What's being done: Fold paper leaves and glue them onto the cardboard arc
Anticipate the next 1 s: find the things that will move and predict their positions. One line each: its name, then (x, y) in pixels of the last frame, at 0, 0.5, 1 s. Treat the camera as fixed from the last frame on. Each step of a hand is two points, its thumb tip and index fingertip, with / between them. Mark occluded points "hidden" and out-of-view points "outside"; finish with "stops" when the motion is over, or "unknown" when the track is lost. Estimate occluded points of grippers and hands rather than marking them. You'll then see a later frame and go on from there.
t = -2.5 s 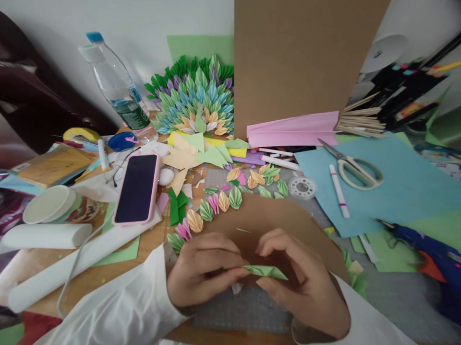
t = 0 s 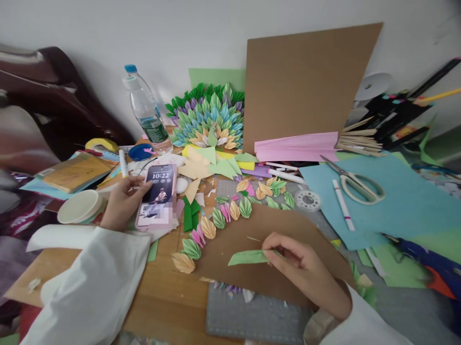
left hand: (155, 183)/(148, 181) (159, 196)/(150, 182) unknown

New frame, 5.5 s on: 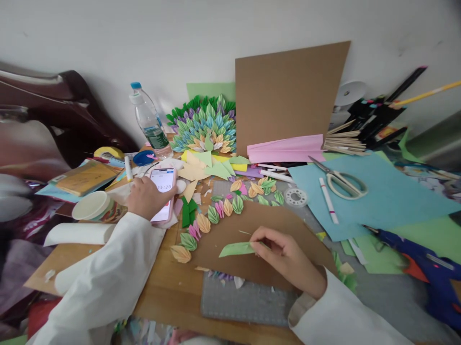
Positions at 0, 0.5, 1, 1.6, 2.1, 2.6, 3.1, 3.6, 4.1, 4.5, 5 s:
light green pleated paper leaf: (238, 249) (238, 247) (238, 247) (248, 256) (245, 259) (243, 254) (244, 249) (245, 249) (246, 251) (248, 252) (240, 261)
left hand: (176, 186)/(152, 182) (177, 187)/(151, 181) (175, 189)/(164, 176) (239, 253)/(243, 252) (243, 264)/(252, 254) (244, 253)/(249, 260) (240, 252)/(249, 255) (238, 248)/(250, 250) (239, 263)/(244, 254) (237, 260)/(245, 252) (246, 278)/(248, 242)
right hand: (252, 242)/(253, 250) (252, 241)/(253, 248) (255, 243)/(254, 249) (248, 257)/(244, 257) (259, 255)/(252, 263) unknown

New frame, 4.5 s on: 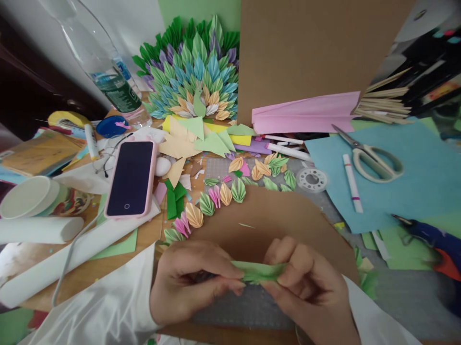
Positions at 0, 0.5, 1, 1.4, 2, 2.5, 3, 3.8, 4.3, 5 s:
light green pleated paper leaf: (255, 271) (243, 278) (248, 279) (250, 273) (258, 279) (248, 281) (254, 288) (257, 284) (256, 287) (268, 269)
left hand: (240, 285)/(253, 280) (251, 303)/(255, 255) (244, 278)/(238, 267) (244, 281)/(238, 275) (247, 293)/(244, 286) (248, 311)/(241, 268) (248, 292)/(251, 290) (243, 292)/(261, 296) (232, 279)/(269, 269) (225, 288)/(207, 301)
right hand: (266, 280)/(284, 291) (259, 279)/(282, 294) (266, 269)/(272, 276) (242, 279)/(251, 283) (246, 288)/(254, 285) (254, 287)/(254, 292) (254, 296)/(246, 286) (258, 284)/(273, 302) (264, 294)/(260, 307) (294, 267)/(299, 273)

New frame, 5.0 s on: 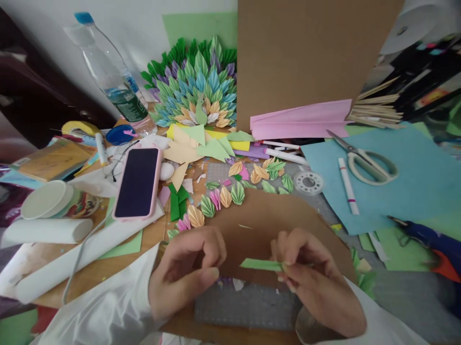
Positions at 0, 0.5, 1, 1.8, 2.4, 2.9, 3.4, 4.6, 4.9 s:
light green pleated paper leaf: (264, 265) (264, 250) (259, 248) (242, 280) (239, 263) (253, 267) (249, 268) (246, 283) (248, 279)
right hand: (287, 262)/(292, 268) (284, 252)/(288, 252) (279, 250)/(281, 248) (265, 279)/(262, 288) (248, 266)/(251, 276) (248, 272)/(247, 263) (249, 265)/(243, 269) (244, 276)/(249, 273) (244, 281)/(253, 280)

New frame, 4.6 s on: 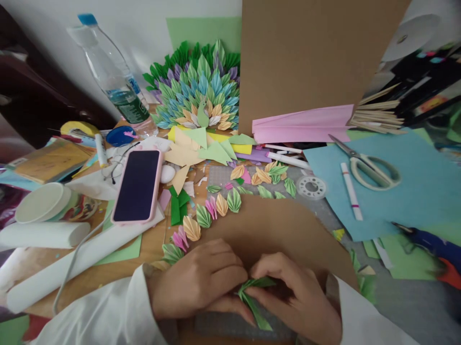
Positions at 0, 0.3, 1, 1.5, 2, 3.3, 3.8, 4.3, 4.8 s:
light green pleated paper leaf: (251, 293) (253, 289) (249, 283) (248, 280) (248, 288) (251, 291) (253, 292) (248, 304) (255, 274)
left hand: (263, 330)/(248, 285) (258, 312)/(245, 290) (248, 307)/(240, 277) (253, 301)/(246, 273) (249, 307)/(238, 289) (244, 295)/(238, 299) (248, 299)/(243, 297) (253, 317)/(255, 309) (247, 274)/(258, 271)
right hand: (248, 285)/(253, 282) (249, 292)/(258, 290) (266, 294)/(260, 281) (266, 288)/(263, 280) (266, 296)/(262, 289) (250, 305)/(249, 287) (253, 295)/(260, 300) (253, 300)/(277, 318) (258, 279)/(261, 277)

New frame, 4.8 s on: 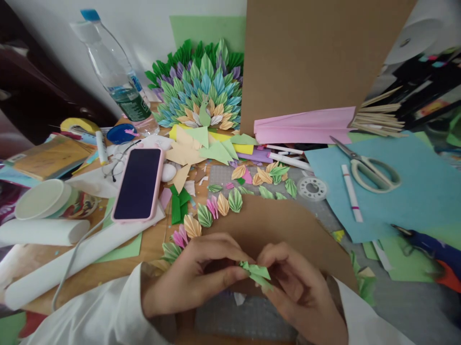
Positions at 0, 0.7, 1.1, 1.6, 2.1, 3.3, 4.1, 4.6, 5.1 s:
light green pleated paper leaf: (256, 274) (255, 282) (255, 294) (257, 295) (258, 294) (258, 291) (265, 282) (262, 279) (261, 278)
left hand: (249, 273)/(259, 270) (252, 279)/(246, 278) (252, 286)/(244, 293) (252, 291)/(250, 298) (252, 291)/(254, 304) (258, 293)/(250, 299) (252, 296)/(259, 286) (240, 282)/(255, 282) (236, 277)/(251, 286)
right hand: (259, 278)/(262, 277) (255, 290)/(255, 296) (253, 317)/(256, 302) (256, 302)/(260, 309) (262, 298)/(260, 300) (244, 309)/(260, 298) (261, 292)/(274, 284) (258, 285)/(269, 287) (258, 285)/(265, 283)

